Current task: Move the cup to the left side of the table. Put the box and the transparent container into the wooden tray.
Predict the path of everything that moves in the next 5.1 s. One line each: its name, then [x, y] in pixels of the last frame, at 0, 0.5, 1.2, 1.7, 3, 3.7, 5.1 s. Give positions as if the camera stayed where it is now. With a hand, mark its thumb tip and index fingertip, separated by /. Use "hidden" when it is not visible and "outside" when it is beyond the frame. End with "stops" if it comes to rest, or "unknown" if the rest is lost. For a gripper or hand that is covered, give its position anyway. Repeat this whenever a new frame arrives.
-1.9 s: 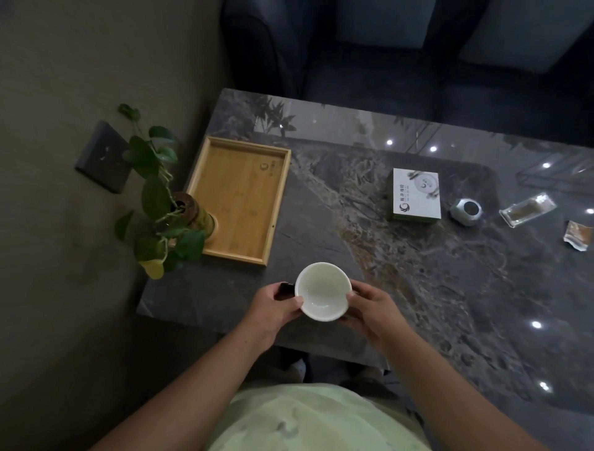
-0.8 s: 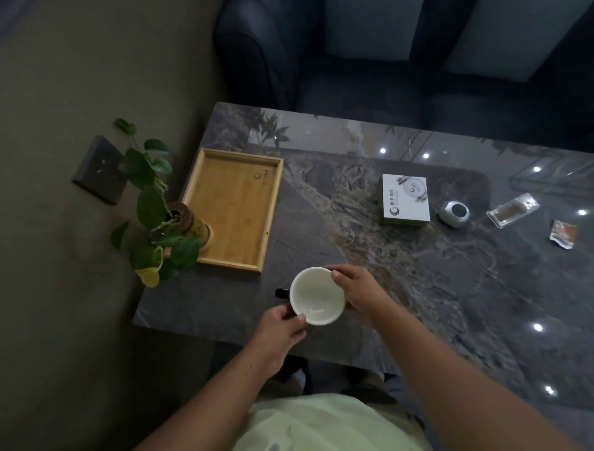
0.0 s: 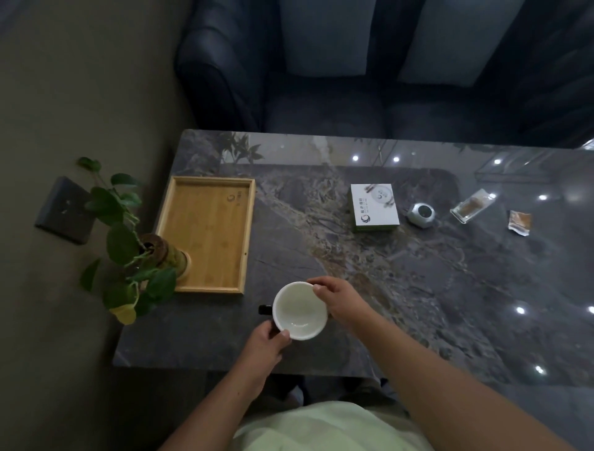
white and green box: [374, 206] [374, 206] [374, 206] [374, 206] [397, 205] [415, 210] [421, 205]
transparent plastic container: [473, 206] [473, 206] [473, 206] [473, 206] [463, 209] [463, 210] [516, 199]
left hand: [287, 330]/[289, 322] [269, 297]/[264, 284] [377, 233]/[359, 210] [383, 225]/[359, 204] [396, 218]/[374, 212] [414, 221]/[393, 218] [413, 217]/[394, 214]
right hand: [314, 287]/[306, 286] [344, 276]/[347, 271] [441, 233]/[446, 224] [476, 221]/[489, 209] [455, 220]/[469, 213] [453, 220]/[468, 213] [498, 212]/[505, 204]

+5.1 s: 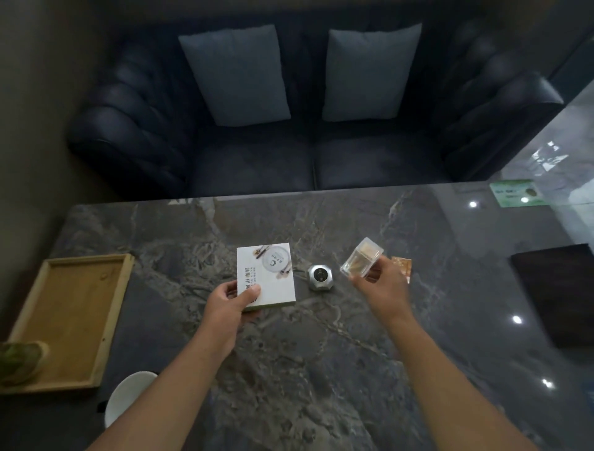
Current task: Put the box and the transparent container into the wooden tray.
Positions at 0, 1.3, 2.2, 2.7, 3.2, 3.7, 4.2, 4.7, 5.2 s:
white and green box: [266, 275] outside [45, 344] [76, 319] [82, 321] [78, 321] [82, 319] [91, 317] [83, 328]
transparent plastic container: [362, 259] [120, 338] [164, 326] [135, 309] [135, 319] [127, 323] [124, 319] [114, 313] [107, 297]
left hand: [257, 289]/[248, 284] outside [30, 361]/[27, 352] [61, 329]/[59, 323] [61, 332]/[57, 322] [61, 333]/[55, 317] [83, 321]/[53, 298] [99, 312]/[82, 286] [90, 325]/[75, 306]
right hand: [346, 274]/[356, 264] [117, 367]/[112, 351] [160, 350]/[154, 339] [129, 331]/[134, 315] [128, 343]/[137, 325] [118, 344]/[131, 324] [117, 340]/[126, 322] [107, 334]/[115, 315] [98, 319]/[108, 301]

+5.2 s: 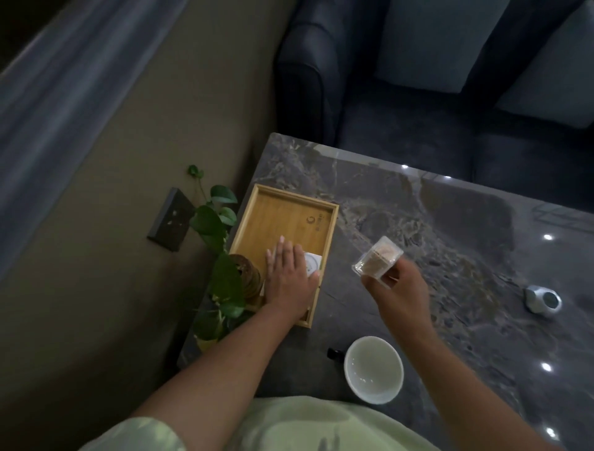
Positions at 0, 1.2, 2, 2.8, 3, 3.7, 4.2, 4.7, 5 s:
white and green box: [309, 270] [295, 285] stops
transparent plastic container: [378, 259] [295, 218] [290, 212] [272, 196] [271, 196] [263, 194] stops
left hand: [317, 270]/[296, 243] [304, 302]/[289, 270] [301, 305]/[289, 275] [304, 298]/[291, 274] [306, 298]/[291, 274] [305, 303]/[290, 273] [306, 299]/[295, 262] [340, 290]/[334, 249] [410, 332]/[407, 288]
right hand: [361, 276]/[369, 260] [298, 231]/[298, 216] [293, 227]/[300, 211] [277, 210]/[282, 194] [277, 208]/[280, 193] [269, 205]/[272, 190] [282, 227]/[292, 201] [378, 283]/[395, 262] [447, 340]/[461, 319]

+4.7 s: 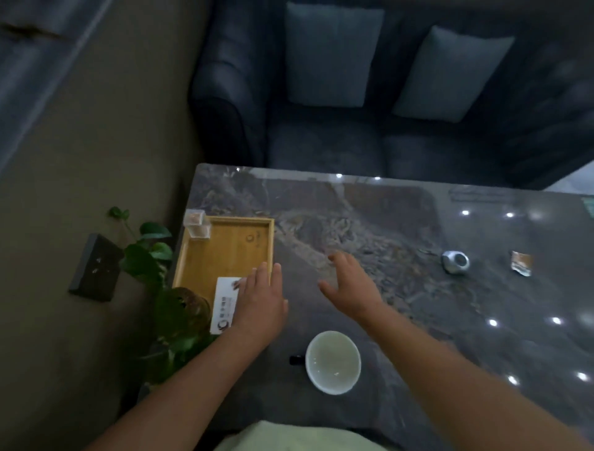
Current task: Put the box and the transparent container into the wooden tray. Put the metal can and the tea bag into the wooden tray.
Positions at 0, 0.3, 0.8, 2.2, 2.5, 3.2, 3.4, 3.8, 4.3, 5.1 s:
small silver metal can: [455, 262] [455, 262] [455, 262] [455, 262] [455, 262] [457, 266] [460, 270] [459, 280] [425, 311] [269, 377]
orange tea bag packet: [522, 263] [522, 263] [522, 263] [522, 263] [522, 263] [522, 263] [524, 266] [521, 277] [482, 304] [355, 331]
left hand: [287, 297]/[274, 260] [355, 317]/[343, 279] [447, 347]/[434, 298] [476, 288]/[460, 268] [469, 280]/[452, 257] [459, 279]/[450, 256] [463, 283]/[452, 262] [466, 294]/[455, 280] [435, 328]/[423, 303] [288, 392]/[261, 360]
right hand: [319, 281]/[330, 258] [386, 314]/[394, 293] [485, 353]/[487, 331] [529, 288]/[530, 284] [529, 268]/[533, 264] [515, 268]/[520, 254] [516, 269]/[524, 264] [514, 273]/[520, 275] [473, 298]/[478, 297] [346, 327]/[343, 320]

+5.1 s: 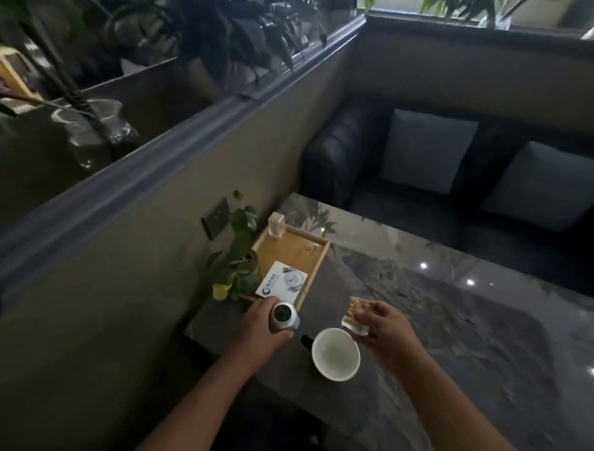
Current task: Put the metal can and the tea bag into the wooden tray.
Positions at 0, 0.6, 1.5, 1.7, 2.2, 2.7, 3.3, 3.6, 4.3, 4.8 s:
small silver metal can: [284, 316] [302, 270] [294, 276] [294, 277] [292, 274] [292, 276] [292, 276] [292, 276] [303, 251] [312, 240]
orange tea bag packet: [357, 315] [356, 282] [307, 246] [300, 245] [288, 239] stops
left hand: [292, 333]/[283, 303] [305, 284]/[304, 261] [297, 290]/[295, 266] [298, 290]/[294, 266] [296, 287]/[292, 264] [295, 290]/[292, 265] [295, 290]/[293, 265] [294, 291]/[293, 266] [304, 262]/[305, 246] [312, 249]/[315, 232]
right hand: [353, 312]/[352, 308] [355, 279]/[354, 277] [307, 245]/[308, 242] [300, 245]/[300, 241] [289, 236]/[293, 237] [294, 240]/[295, 236] [286, 261]/[284, 237] [287, 264]/[282, 237] [337, 271]/[353, 255] [338, 272]/[354, 256]

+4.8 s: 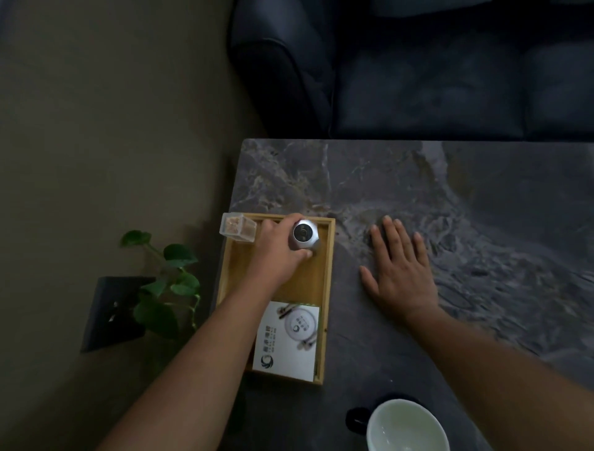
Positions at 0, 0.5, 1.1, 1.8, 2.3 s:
small silver metal can: [304, 234] [310, 239] [313, 238] [315, 237] [323, 258]
left hand: [310, 250]/[304, 216] [309, 254]/[309, 219] [309, 254]/[310, 219] [316, 251]/[311, 224] [336, 285]/[326, 242]
right hand: [363, 266]/[379, 225] [363, 266]/[379, 226] [363, 266]/[379, 227] [362, 267]/[378, 226] [369, 277]/[383, 249]

